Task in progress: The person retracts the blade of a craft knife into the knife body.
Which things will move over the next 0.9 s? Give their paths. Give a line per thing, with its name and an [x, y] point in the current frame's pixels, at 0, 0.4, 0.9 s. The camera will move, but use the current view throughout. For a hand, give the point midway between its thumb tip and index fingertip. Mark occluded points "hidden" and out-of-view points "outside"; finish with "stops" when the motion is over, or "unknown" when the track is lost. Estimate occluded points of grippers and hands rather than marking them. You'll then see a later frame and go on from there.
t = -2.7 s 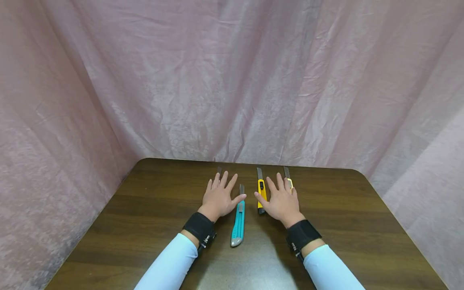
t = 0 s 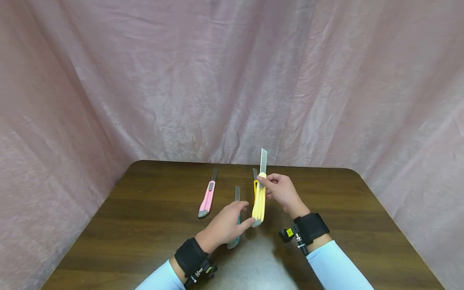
left hand: [250, 211] [253, 224] [253, 220]

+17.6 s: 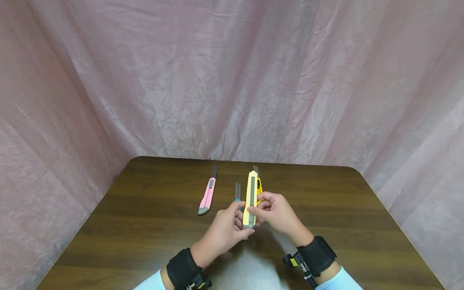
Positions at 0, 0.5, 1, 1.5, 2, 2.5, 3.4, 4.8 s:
pale yellow craft knife with gray end: [251, 199] [264, 240] [268, 244] stops
bright yellow craft knife with black end: [260, 189] [260, 189] [260, 189] [260, 189] [260, 189] [260, 189] [255, 191] [257, 206]
left hand: [249, 218] [266, 266] [266, 275] [264, 273] [264, 270] [258, 263] [251, 246] [256, 220]
right hand: [248, 207] [261, 238] [265, 242] [267, 238] [270, 222] [261, 182] [255, 178] [256, 186]

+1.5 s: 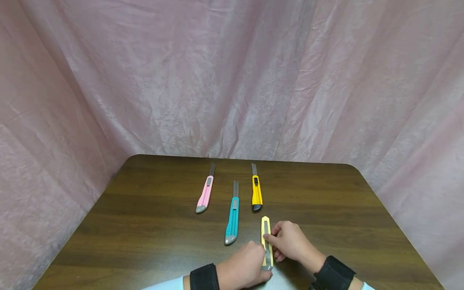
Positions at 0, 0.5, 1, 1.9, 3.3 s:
bright yellow craft knife with black end: [257, 193] [257, 193] [257, 193] [253, 190] [255, 205]
left hand: [263, 272] [263, 269] [256, 262] [249, 244] [254, 218]
right hand: [265, 237] [269, 220] [260, 180] [254, 177] [254, 185]

